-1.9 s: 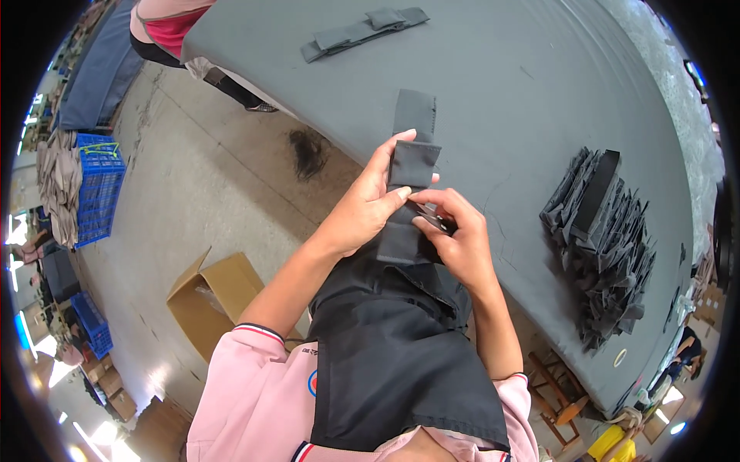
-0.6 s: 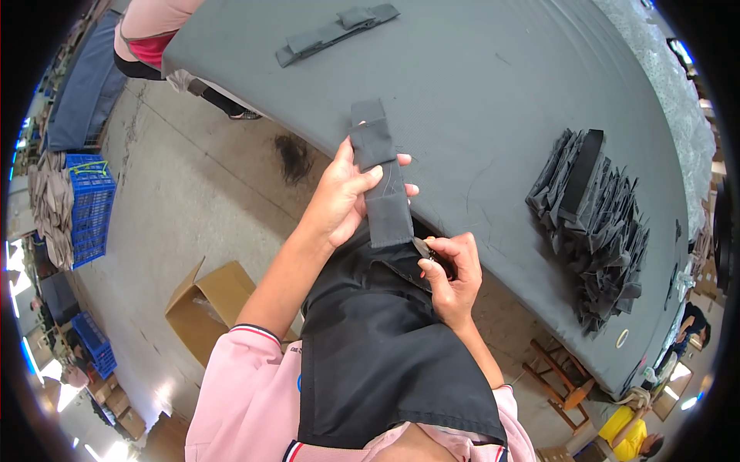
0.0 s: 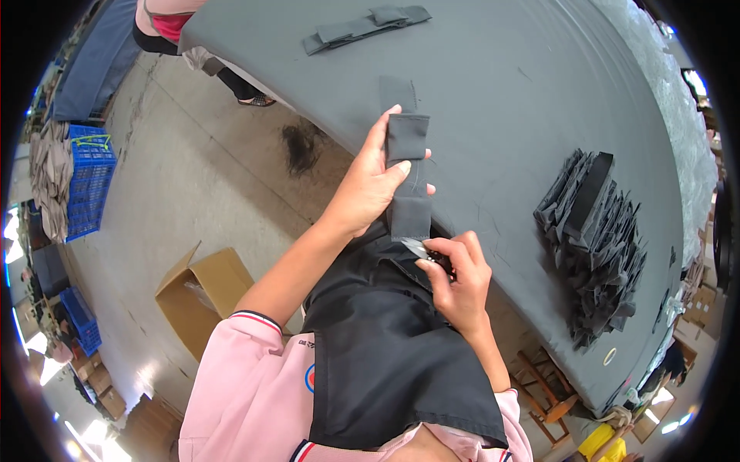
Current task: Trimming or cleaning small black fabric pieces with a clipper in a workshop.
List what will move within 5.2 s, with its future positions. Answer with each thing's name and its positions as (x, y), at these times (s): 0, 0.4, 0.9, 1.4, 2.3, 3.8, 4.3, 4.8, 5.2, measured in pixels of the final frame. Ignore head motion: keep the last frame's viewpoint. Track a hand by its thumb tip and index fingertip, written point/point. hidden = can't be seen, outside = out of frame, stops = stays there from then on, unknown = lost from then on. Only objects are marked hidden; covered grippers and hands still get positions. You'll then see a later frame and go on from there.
dark gray fabric strip with loops: (408, 165) (416, 175) (390, 153) (359, 130) (439, 138) (364, 133) (414, 145) (437, 172) (443, 183)
thread clipper with orange cord: (425, 254) (447, 248) (422, 236) (409, 264) (478, 182) (450, 204) (440, 200) (454, 219) (451, 229)
left hand: (411, 163)/(398, 110) (418, 186)/(422, 124) (388, 187)/(409, 169) (343, 149)/(370, 139) (444, 202)/(429, 148) (366, 190)/(357, 129) (412, 196)/(397, 138) (432, 220)/(419, 163) (431, 242)/(423, 169)
right hand: (424, 259)/(432, 246) (427, 248)/(441, 218) (415, 223)/(403, 218) (393, 245)/(387, 240) (455, 174)/(458, 181) (433, 197)/(446, 182) (435, 204)/(446, 190) (458, 227)/(466, 214) (448, 234)/(460, 223)

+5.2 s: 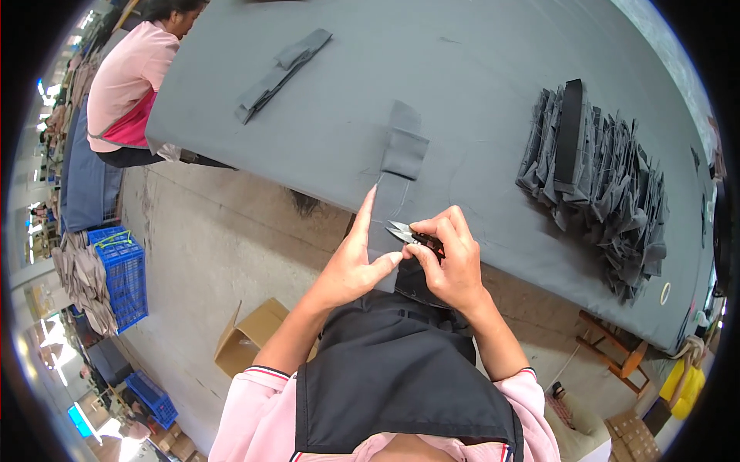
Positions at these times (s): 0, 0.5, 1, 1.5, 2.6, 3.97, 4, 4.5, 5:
dark gray fabric strip with loops: (392, 194) (389, 198) (391, 209) (387, 213) (343, 248) (337, 247) (337, 247) (344, 250) (338, 269)
thread clipper with orange cord: (414, 237) (411, 242) (447, 191) (444, 161) (406, 229) (376, 218) (373, 218) (374, 207) (373, 211)
left hand: (396, 257)/(371, 188) (391, 260)/(368, 192) (390, 266)/(376, 200) (379, 257)/(377, 222) (352, 226)/(348, 214) (348, 227)/(345, 213) (349, 228)/(346, 214) (359, 221)/(343, 213) (348, 247)/(335, 229)
right hand: (413, 243)/(420, 228) (413, 242)/(415, 231) (420, 178)/(429, 180) (426, 164)/(427, 170) (398, 235)/(404, 218) (376, 224)/(376, 208) (372, 223)/(373, 206) (380, 213)/(380, 203) (358, 213)/(361, 211)

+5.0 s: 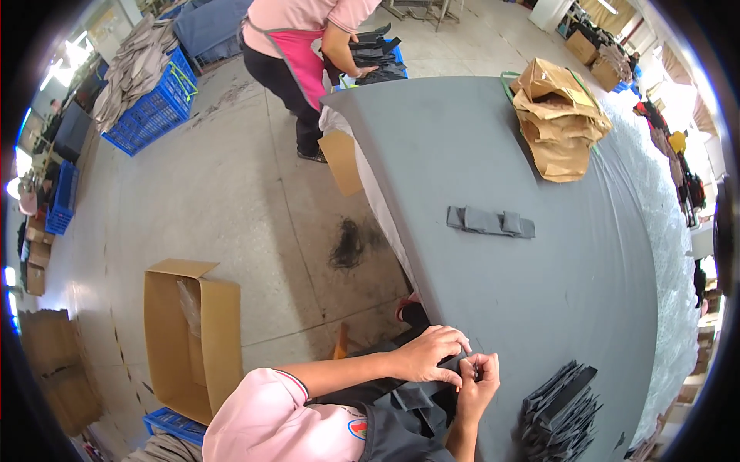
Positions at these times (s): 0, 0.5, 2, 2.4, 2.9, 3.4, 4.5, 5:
dark gray fabric strip with loops: (430, 388) (421, 379) (453, 391) (456, 392) (454, 385) (456, 370) (434, 316) (450, 335)
thread clipper with orange cord: (475, 372) (474, 367) (499, 372) (499, 385) (500, 376) (500, 363) (441, 390) (496, 350)
left hand: (460, 386)/(445, 362) (453, 347)/(440, 350) (473, 364)/(456, 365) (473, 365)/(463, 368) (478, 360)/(472, 358) (482, 341)/(469, 349) (458, 277)/(438, 296) (462, 309)/(452, 324)
right hand: (463, 363)/(470, 366) (460, 355)/(463, 362) (488, 362)/(489, 356) (486, 375)/(487, 367) (491, 367)/(490, 360) (491, 356)/(488, 347) (432, 379)/(438, 363) (482, 344)/(480, 352)

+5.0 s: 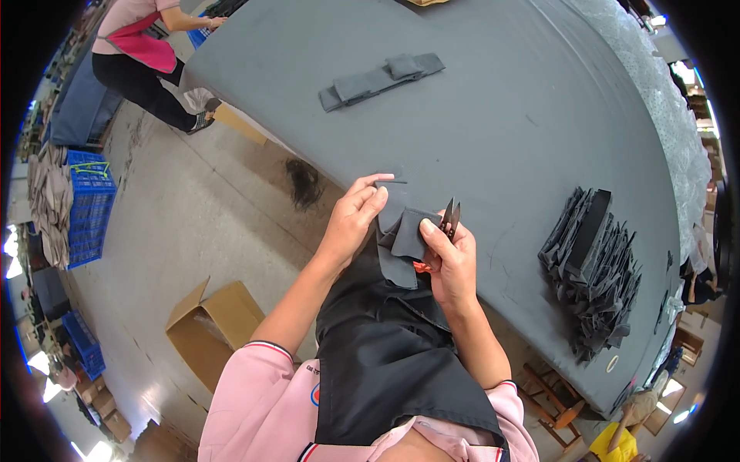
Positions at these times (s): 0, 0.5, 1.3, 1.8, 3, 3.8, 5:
dark gray fabric strip with loops: (397, 225) (416, 209) (382, 100) (375, 95) stops
thread clipper with orange cord: (449, 221) (441, 273) (473, 261) (576, 248) (482, 235) (450, 225) (420, 248)
dark gray fabric strip with black backing: (590, 226) (590, 226) (590, 226) (587, 226) (463, 211) (403, 235) (404, 252)
left hand: (384, 191)/(388, 213) (396, 193)/(415, 184) (376, 128)/(378, 100) (431, 168)/(448, 143) (449, 243)/(451, 199) (392, 208)/(402, 223) (399, 211)/(395, 239)
right hand: (425, 222)/(431, 232) (415, 261)/(413, 256) (464, 250)/(453, 238) (572, 251)/(584, 251) (451, 236)/(477, 208) (428, 244)/(419, 229) (428, 260)/(430, 243)

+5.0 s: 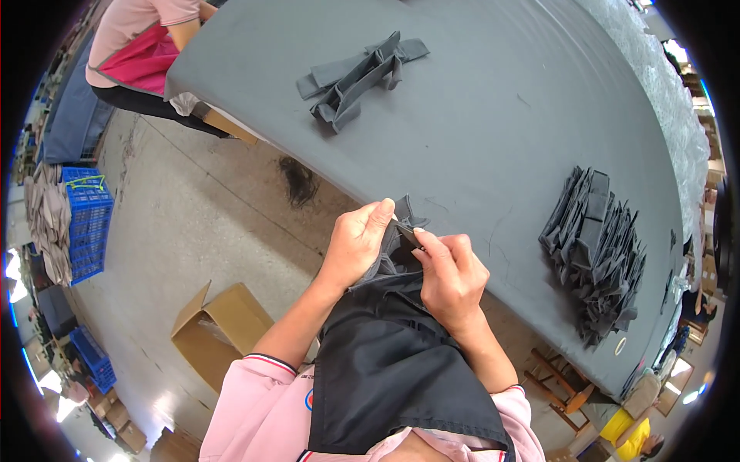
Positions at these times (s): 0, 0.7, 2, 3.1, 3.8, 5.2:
thread clipper with orange cord: (412, 237) (409, 258) (400, 272) (409, 266) (418, 254) (448, 247)
dark gray fabric strip with black backing: (395, 243) (383, 257) (379, 270) (383, 266) (382, 266) (410, 225)
left hand: (387, 199)/(386, 229) (386, 206)/(386, 237) (398, 225)/(397, 253) (402, 224)/(399, 253) (402, 219)/(403, 250) (400, 254)/(407, 222)
right hand: (421, 249)/(421, 231) (416, 267)/(420, 253) (412, 281)/(414, 268) (423, 277)/(423, 259) (427, 264)/(429, 250) (425, 234)/(420, 232)

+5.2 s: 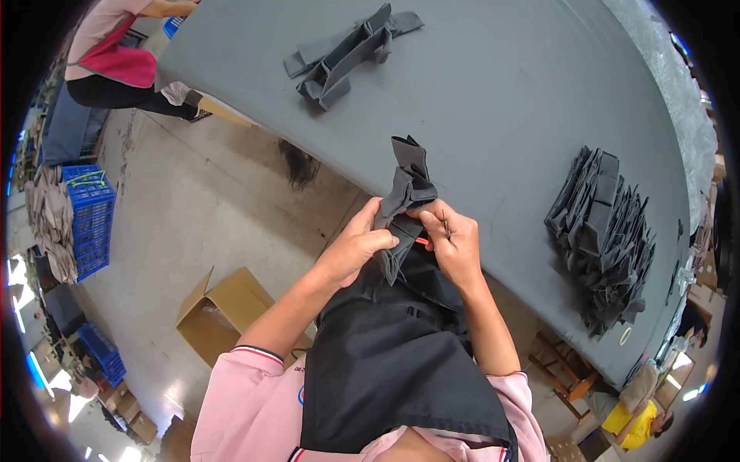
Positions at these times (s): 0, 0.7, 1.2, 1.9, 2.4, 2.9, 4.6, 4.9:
thread clipper with orange cord: (446, 230) (416, 232) (422, 235) (438, 233) (415, 224) (412, 225) (371, 253) (399, 223)
dark gray fabric strip with black backing: (404, 206) (393, 188) (391, 190) (387, 184) (386, 184) (384, 185) (355, 175) (360, 174)
left hand: (395, 238)/(403, 203) (397, 227)/(386, 192) (392, 230)/(384, 194) (393, 222)/(382, 190) (389, 221)/(374, 184) (390, 223)/(377, 186) (334, 165)/(381, 157) (341, 177)/(387, 161)
right hand: (422, 216)/(416, 214) (422, 245)/(428, 225) (421, 246)/(427, 227) (412, 234)/(418, 230) (413, 231)/(426, 222) (411, 231)/(424, 223) (374, 259)/(382, 243) (398, 231)/(408, 214)

